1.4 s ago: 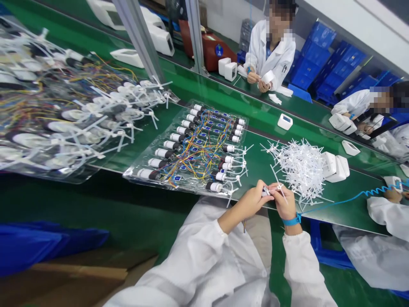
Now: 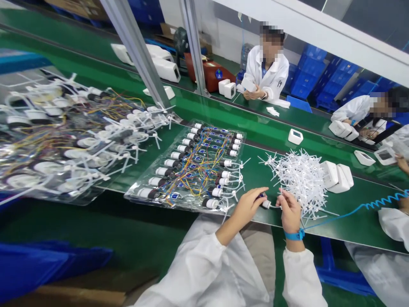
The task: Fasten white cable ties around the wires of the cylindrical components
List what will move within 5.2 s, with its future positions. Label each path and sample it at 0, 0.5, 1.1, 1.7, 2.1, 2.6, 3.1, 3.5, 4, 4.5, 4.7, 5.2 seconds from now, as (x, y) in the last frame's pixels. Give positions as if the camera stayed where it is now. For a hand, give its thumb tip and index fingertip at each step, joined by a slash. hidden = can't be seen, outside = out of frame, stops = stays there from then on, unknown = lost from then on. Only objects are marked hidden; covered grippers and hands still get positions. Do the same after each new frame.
white cross-shaped tie: (280, 198) (276, 201) (278, 203) (277, 202) (277, 202) (277, 205) (277, 206) (278, 204) (278, 206) (281, 203) stops
left hand: (265, 197)/(268, 191) (263, 197)/(263, 193) (267, 201)/(267, 199) (266, 201)/(266, 199) (267, 201)/(266, 200) (268, 203)/(267, 204) (270, 207)/(268, 205) (266, 201)/(268, 202) (265, 202)/(267, 204) (266, 199)/(267, 197) (266, 199)/(267, 197) (269, 213)/(273, 198)
right hand: (280, 196)/(277, 190) (273, 198)/(269, 197) (272, 200)/(270, 200) (270, 201)/(269, 201) (270, 201)/(269, 202) (270, 202)/(268, 203) (270, 203)/(269, 204) (271, 201)/(271, 201) (269, 203)/(268, 204) (283, 195)/(277, 195) (286, 194)/(280, 192) (284, 196)/(280, 193)

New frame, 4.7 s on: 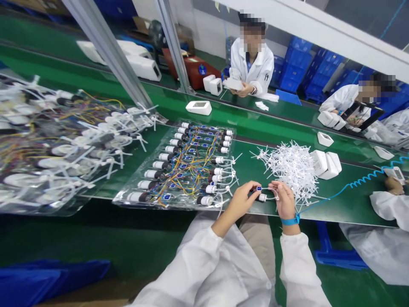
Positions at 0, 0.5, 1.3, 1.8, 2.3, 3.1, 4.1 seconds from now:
black and white cylindrical component with wires: (261, 197) (261, 197) (256, 185) (219, 131) (222, 148) (222, 153) (223, 156)
white cross-shaped tie: (276, 193) (276, 193) (265, 171) (222, 112) (232, 150) (233, 157) (235, 158)
left hand: (259, 190)/(261, 187) (264, 203)/(267, 188) (259, 181)/(259, 175) (236, 137)/(232, 127) (222, 155)/(226, 152) (220, 155)/(222, 154) (214, 238)/(210, 219)
right hand: (278, 183)/(273, 182) (277, 185)/(273, 183) (278, 185)/(272, 183) (277, 185)/(270, 183) (277, 185)/(268, 184) (277, 185)/(269, 184) (265, 189)/(261, 187)

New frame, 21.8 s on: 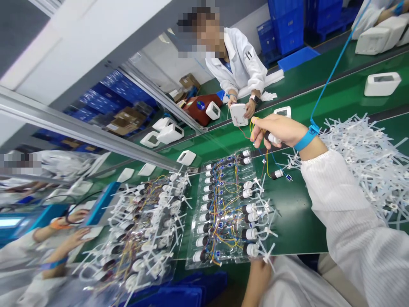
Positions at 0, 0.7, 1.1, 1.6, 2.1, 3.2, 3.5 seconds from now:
black and white cylindrical component with wires: (272, 138) (277, 156) (272, 164) (279, 160) (279, 164) (322, 212) (316, 205)
left hand: (276, 256)/(274, 250) (273, 279)/(277, 276) (266, 269)/(271, 269) (265, 265)/(269, 266) (271, 263)/(274, 263) (333, 222)/(331, 217) (320, 209)/(323, 210)
right hand: (242, 115)/(253, 139) (247, 160)/(264, 171) (253, 175)/(263, 181) (254, 172)/(267, 180) (263, 167)/(273, 175) (299, 197)/(305, 207) (296, 198)/(294, 203)

